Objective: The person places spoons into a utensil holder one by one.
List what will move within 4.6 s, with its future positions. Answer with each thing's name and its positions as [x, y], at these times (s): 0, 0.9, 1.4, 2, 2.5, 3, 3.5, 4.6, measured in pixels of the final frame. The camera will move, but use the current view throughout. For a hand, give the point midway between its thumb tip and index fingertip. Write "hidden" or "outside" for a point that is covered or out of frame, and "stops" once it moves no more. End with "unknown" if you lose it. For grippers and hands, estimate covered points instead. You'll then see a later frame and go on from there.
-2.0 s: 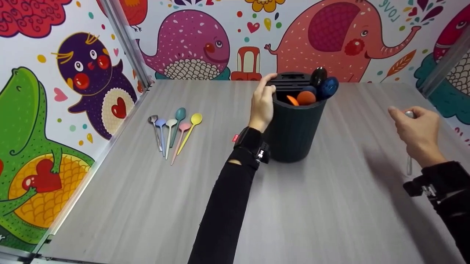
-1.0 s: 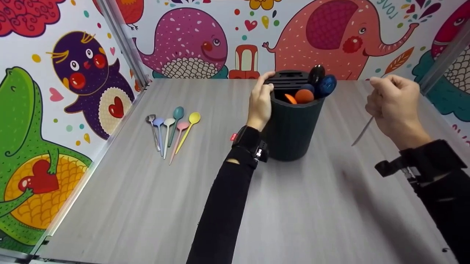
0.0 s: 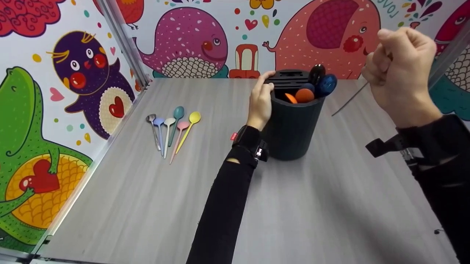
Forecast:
large silver spoon: [364, 87] [346, 70] [326, 88] [320, 86] [316, 84] [311, 93] stops
right hand: [384, 52] [367, 33] [330, 62] [316, 78] [307, 85] [301, 92] [317, 87] [315, 81]

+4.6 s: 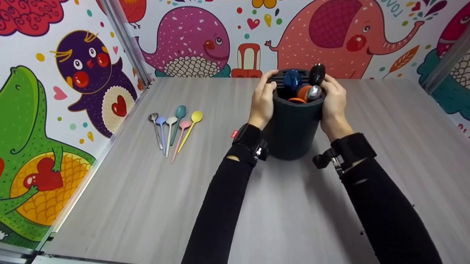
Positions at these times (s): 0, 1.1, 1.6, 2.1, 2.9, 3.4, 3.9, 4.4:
yellow spoon: [189, 131] [189, 131] hidden hidden hidden [224, 119] [231, 109] hidden
left hand: [274, 80] [248, 79] [210, 101] [206, 119] [219, 127] [224, 124] [234, 116] [239, 103]

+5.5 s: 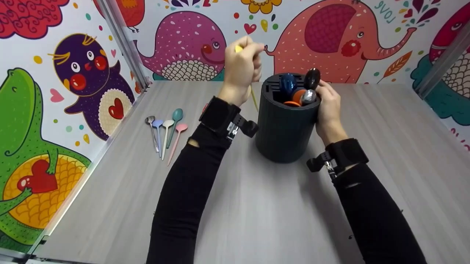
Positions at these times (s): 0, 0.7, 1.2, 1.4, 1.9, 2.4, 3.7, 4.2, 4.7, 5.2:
yellow spoon: [249, 82] [266, 73] [271, 85] [273, 83] [275, 81] [275, 85] [275, 95] stops
left hand: [257, 55] [273, 47] [280, 70] [283, 71] [284, 76] [282, 81] [279, 82] [253, 67] [211, 91] [199, 119]

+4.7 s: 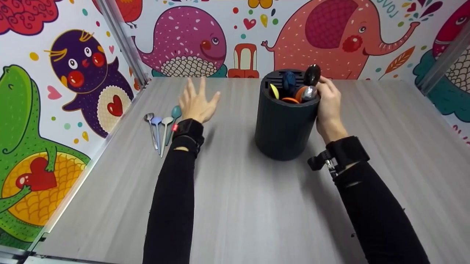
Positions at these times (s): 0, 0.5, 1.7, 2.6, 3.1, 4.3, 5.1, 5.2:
pink spoon: hidden hidden hidden [230, 116] [229, 102] [241, 97] [251, 63] [253, 61]
left hand: [210, 88] [198, 116] [204, 128] [232, 122] [232, 109] [244, 69] [240, 28] [243, 27]

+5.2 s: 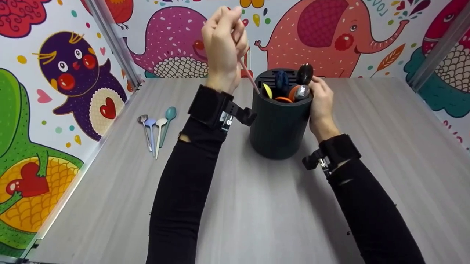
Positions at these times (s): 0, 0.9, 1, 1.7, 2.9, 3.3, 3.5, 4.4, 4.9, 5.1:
pink spoon: [241, 62] [259, 79] [259, 80] [262, 87] hidden hidden hidden [270, 90] stops
left hand: [233, 27] [259, 53] [260, 56] [264, 68] [278, 80] [276, 82] [275, 82] [229, 69] [182, 90] [175, 95]

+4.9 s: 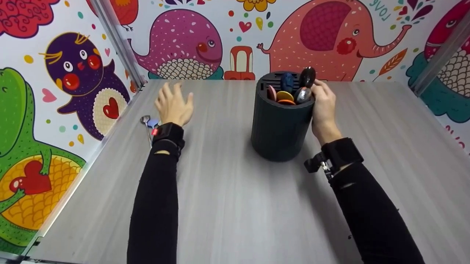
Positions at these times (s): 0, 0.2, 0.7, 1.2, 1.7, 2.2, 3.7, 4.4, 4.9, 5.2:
teal spoon: [169, 125] [169, 125] [169, 125] [172, 122] [173, 124] [177, 127] [198, 128] [200, 111] hidden hidden
lavender spoon: [153, 126] [153, 126] [156, 123] [157, 121] [158, 123] [163, 124] hidden hidden [182, 132] [182, 132]
small silver spoon: [148, 133] [148, 133] [147, 126] [147, 121] [148, 123] [154, 124] [176, 119] [176, 130] stops
left hand: [185, 92] [178, 97] [170, 114] [170, 124] [171, 129] [178, 130] [196, 122] [206, 116] [211, 123] [217, 123]

